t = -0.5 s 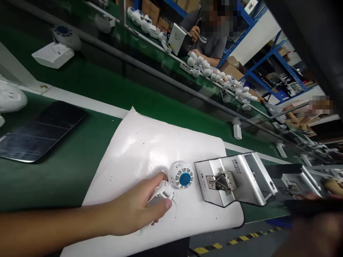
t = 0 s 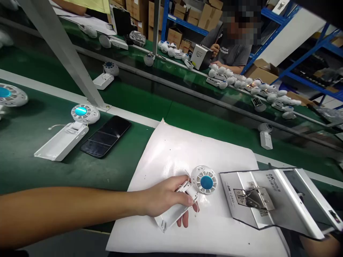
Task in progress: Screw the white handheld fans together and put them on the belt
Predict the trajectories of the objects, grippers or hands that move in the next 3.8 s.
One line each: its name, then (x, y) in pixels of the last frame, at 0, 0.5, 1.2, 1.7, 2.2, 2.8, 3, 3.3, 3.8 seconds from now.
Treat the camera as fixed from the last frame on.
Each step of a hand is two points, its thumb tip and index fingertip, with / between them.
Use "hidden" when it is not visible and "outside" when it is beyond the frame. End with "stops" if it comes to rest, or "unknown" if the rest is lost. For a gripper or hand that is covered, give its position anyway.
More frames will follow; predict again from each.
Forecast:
white handheld fan with blue center: (188, 194) (192, 200) (190, 175) (185, 177) (193, 179) (197, 184) (196, 184) (196, 183) (202, 180)
left hand: (197, 202)/(198, 194) (199, 202)/(197, 204) (193, 177)/(188, 176) (177, 189)/(180, 171) (178, 195)/(183, 167) (193, 188)/(191, 181) (192, 186)/(191, 179) (192, 186)/(190, 179) (189, 190)/(189, 170)

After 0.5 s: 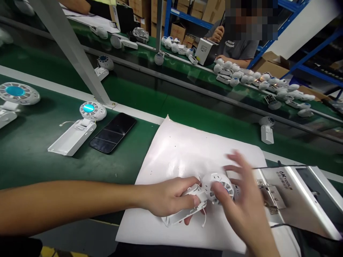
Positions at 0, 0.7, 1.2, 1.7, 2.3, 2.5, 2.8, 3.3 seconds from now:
white handheld fan with blue center: (199, 197) (196, 172) (192, 174) (200, 176) (204, 180) (204, 180) (203, 180) (209, 177)
left hand: (207, 198)/(204, 201) (200, 174)/(195, 173) (183, 185)/(186, 168) (185, 191)/(190, 164) (201, 184)/(199, 177) (200, 182)/(198, 176) (200, 183)/(197, 176) (197, 187)/(196, 167)
right hand: (213, 179)/(216, 159) (208, 156)/(206, 157) (198, 166)/(202, 164) (210, 170)/(214, 167) (206, 180)/(213, 170) (206, 181)/(212, 170) (206, 175)/(209, 169) (213, 184)/(218, 171)

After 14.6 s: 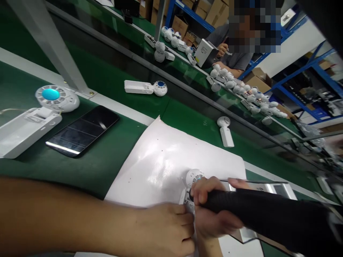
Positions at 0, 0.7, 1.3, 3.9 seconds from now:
black electric screwdriver: (265, 214) (319, 256) (284, 230) hidden
left hand: (183, 253)/(182, 245) (173, 255)/(182, 244) (180, 256)/(181, 247) (186, 251)/(183, 245)
right hand: (244, 232)/(231, 184) outside outside/(271, 200) unknown

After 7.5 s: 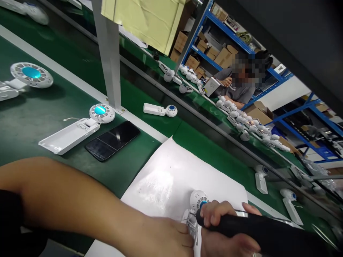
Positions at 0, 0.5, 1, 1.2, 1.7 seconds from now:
black electric screwdriver: (263, 233) outside outside outside (288, 253)
right hand: outside/(247, 209) (272, 250)/(244, 207) outside outside/(265, 233) outside/(267, 219)

